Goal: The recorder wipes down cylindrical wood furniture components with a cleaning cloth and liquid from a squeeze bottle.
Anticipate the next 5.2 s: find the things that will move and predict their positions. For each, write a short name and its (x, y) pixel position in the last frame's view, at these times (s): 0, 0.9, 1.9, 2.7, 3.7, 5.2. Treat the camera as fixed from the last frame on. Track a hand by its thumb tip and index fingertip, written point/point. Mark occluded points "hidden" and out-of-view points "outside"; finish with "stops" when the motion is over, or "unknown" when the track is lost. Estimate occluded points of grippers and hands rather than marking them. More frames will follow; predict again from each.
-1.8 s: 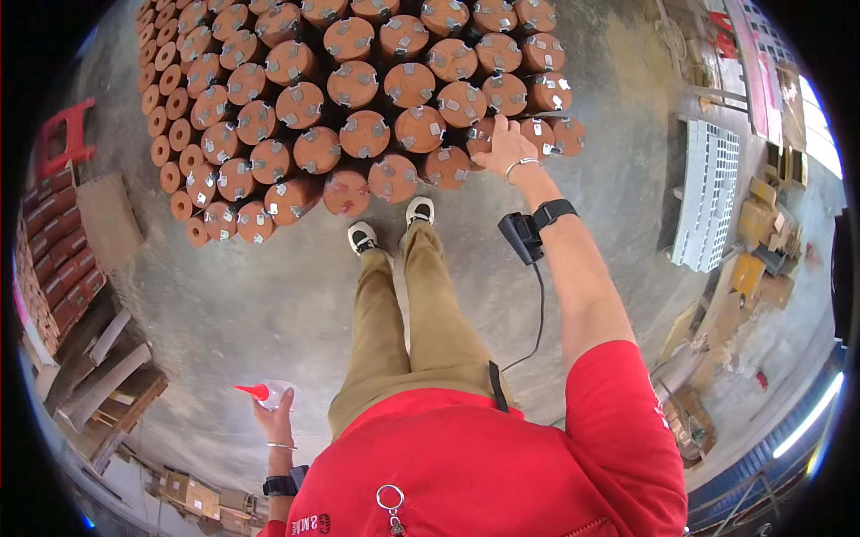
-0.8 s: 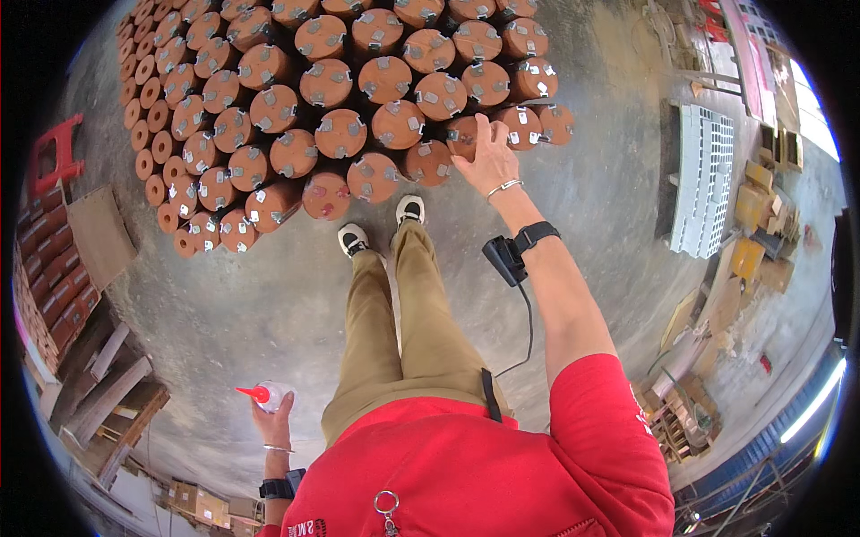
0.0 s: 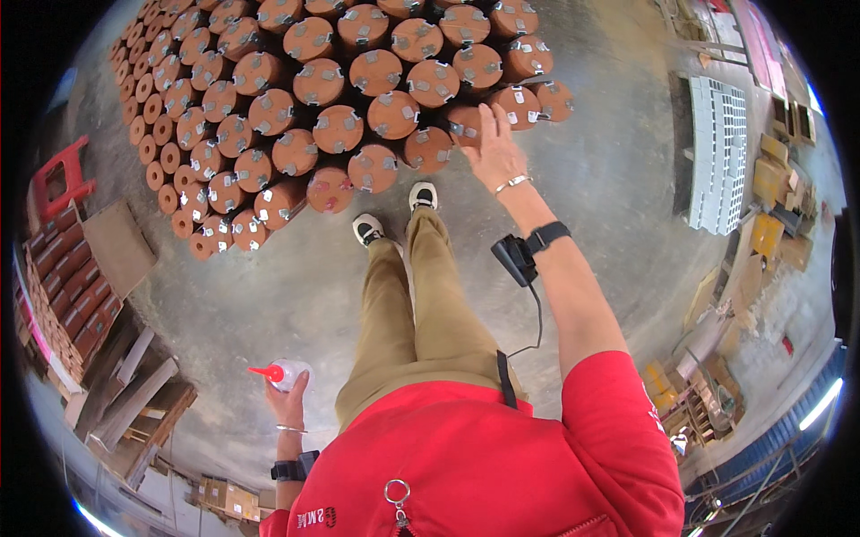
translucent squeeze bottle with red nozzle: (285, 375) (289, 375) hidden (293, 370) (272, 347) (323, 393)
right hand: (468, 150)/(486, 106) (479, 142)/(471, 105) (475, 145)/(470, 101) (474, 149)/(475, 96) (492, 172)/(511, 139) (540, 299)/(541, 293)

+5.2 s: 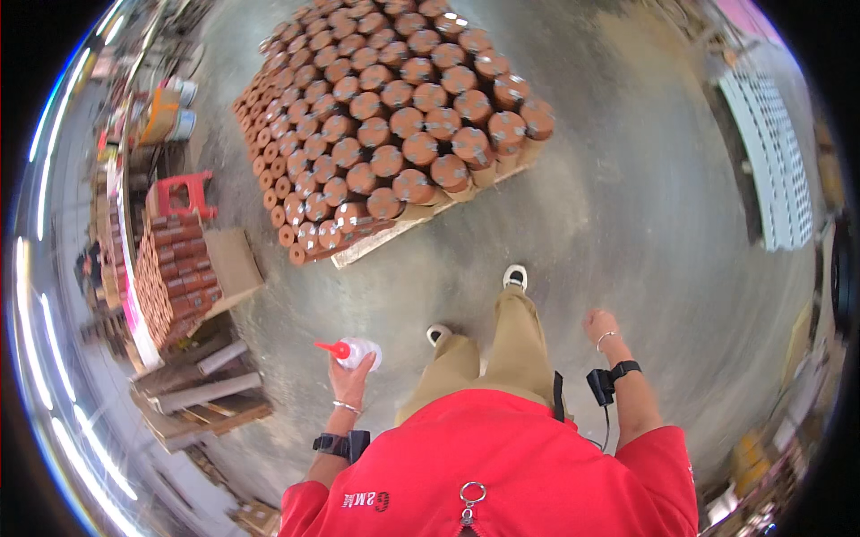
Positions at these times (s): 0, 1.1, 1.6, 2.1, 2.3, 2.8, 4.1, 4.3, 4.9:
translucent squeeze bottle with red nozzle: (352, 353) (290, 430) (234, 384) (230, 324) (248, 312) (370, 243) (554, 152) (568, 149) (632, 75)
left hand: (371, 353)/(349, 338) (291, 421)/(282, 420) (237, 380)/(229, 376) (237, 325)/(229, 313) (259, 315)/(248, 300) (391, 257)/(365, 232) (565, 131)/(538, 161) (570, 125)/(553, 159) (617, 58)/(626, 93)
right hand: (587, 319)/(589, 315) (403, 320)/(410, 312) (321, 292)/(330, 285) (436, 348)/(444, 350) (471, 344)/(476, 341) (654, 320)/(658, 317) outside outside (422, 40)/(408, 51)

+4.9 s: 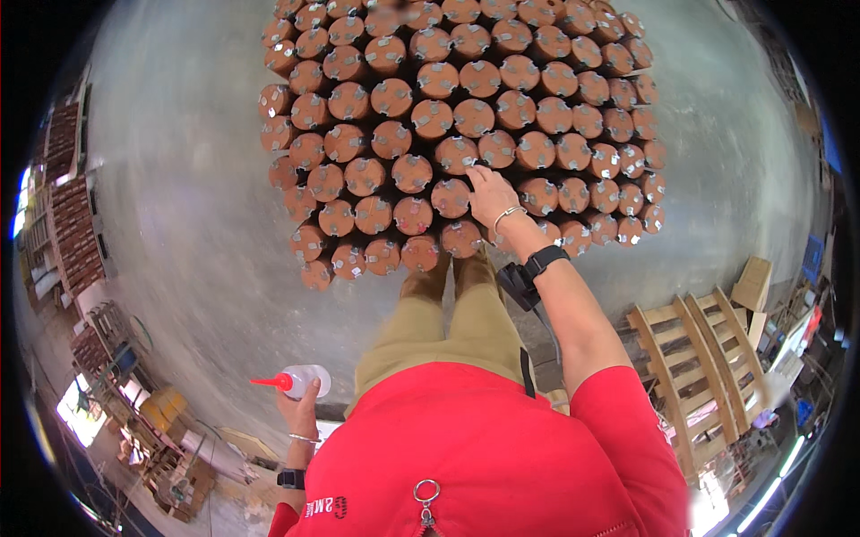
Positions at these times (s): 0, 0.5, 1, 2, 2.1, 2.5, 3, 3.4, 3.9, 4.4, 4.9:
translucent squeeze bottle with red nozzle: (298, 383) (297, 372) (307, 368) (308, 352) (308, 352) (313, 353) (316, 350) (317, 353) (319, 351) (320, 347) (320, 343)
left hand: (315, 380)/(292, 368) (314, 372)/(294, 357) (321, 368)/(302, 353) (323, 355)/(305, 340) (322, 355)/(304, 339) (327, 356)/(309, 339) (333, 354)/(313, 337) (334, 356)/(314, 339) (334, 355)/(315, 338) (336, 351)/(317, 334) (337, 347)/(318, 331)
right hand: (472, 196)/(470, 172) (465, 179)/(477, 152) (456, 175)/(473, 138) (461, 165)/(471, 140) (464, 166)/(473, 139) (506, 169)/(519, 137) (497, 170)/(506, 132) stops

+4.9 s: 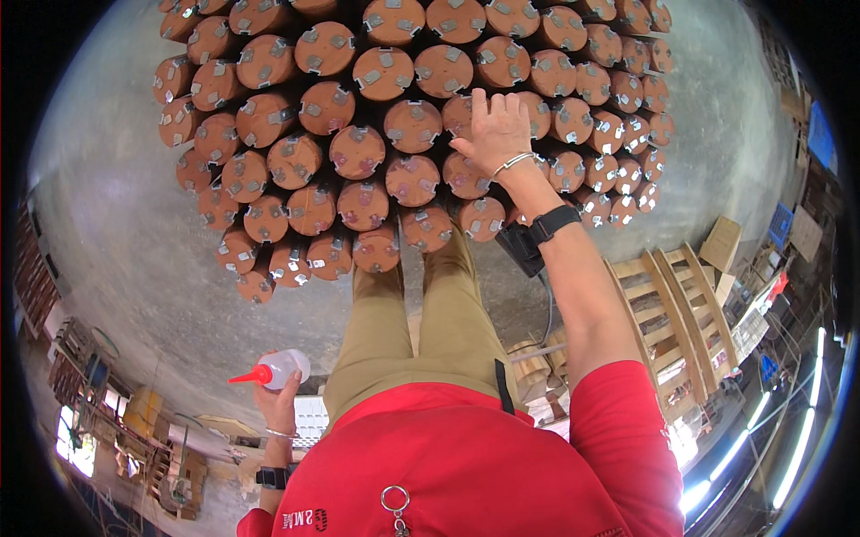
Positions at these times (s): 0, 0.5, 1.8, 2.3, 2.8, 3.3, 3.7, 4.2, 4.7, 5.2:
translucent squeeze bottle with red nozzle: (277, 371) (279, 371) (276, 366) (275, 361) (312, 371) (343, 385) (341, 388) (340, 384) (335, 382) (334, 380)
left hand: (296, 373)/(271, 354) (298, 373)/(273, 354) (296, 370)/(268, 349) (296, 366)/(268, 340) (333, 374)/(301, 351) (363, 386)/(333, 370) (361, 389)/(333, 374) (358, 386)/(329, 369) stops
right hand: (462, 141)/(482, 93) (459, 141)/(479, 89) (495, 177)/(513, 146) (473, 238)/(488, 208) (477, 230)/(483, 206) (459, 189)/(463, 138) (472, 182)/(490, 130) (459, 185)/(483, 139) (454, 188)/(483, 142) (448, 190)/(478, 146)

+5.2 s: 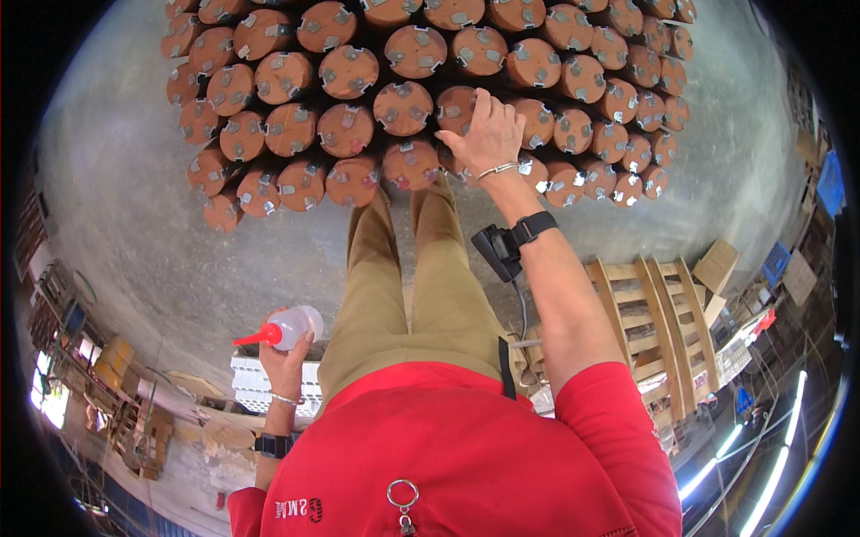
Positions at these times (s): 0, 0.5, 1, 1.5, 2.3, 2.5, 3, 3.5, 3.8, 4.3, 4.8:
translucent squeeze bottle with red nozzle: (289, 328) (286, 324) (267, 316) (247, 306) (296, 329) (295, 321) (294, 315) (293, 310) (302, 308) (307, 302) (319, 294)
left hand: (309, 334)/(281, 311) (307, 328)/(277, 304) (286, 326)/(258, 297) (269, 317)/(239, 283) (318, 336)/(286, 310) (318, 329)/(284, 301) unknown
right hand: (445, 133)/(483, 91) (447, 128)/(486, 82) (503, 258)/(518, 242) (494, 297)/(503, 284) (502, 118)/(524, 79) (499, 124)/(521, 86) (498, 122)/(519, 88) (539, 112)/(562, 81) (527, 123)/(548, 88) (534, 119)/(550, 89) (572, 120)/(594, 97)

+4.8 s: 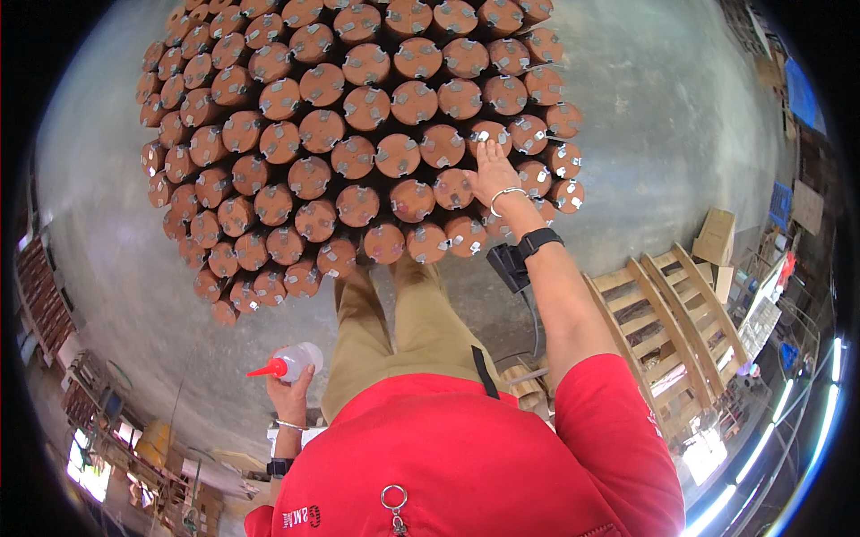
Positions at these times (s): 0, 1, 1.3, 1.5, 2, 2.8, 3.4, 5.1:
translucent squeeze bottle with red nozzle: (292, 362) (299, 374) (336, 373) (395, 367) (602, 305) (706, 141) (718, 54) hidden
left hand: (310, 368)/(283, 350) (319, 380)/(287, 357) (358, 381)/(326, 355) (416, 376)/(384, 349) (610, 319)/(601, 286) (719, 155)/(699, 124) (728, 60)/(708, 42) unknown
right hand: (465, 173)/(483, 142) (495, 315)/(501, 302) (523, 348)/(523, 341) (554, 337)/(553, 328) (639, 320)/(637, 318) (716, 182)/(713, 178) (696, 19)/(693, 21) outside

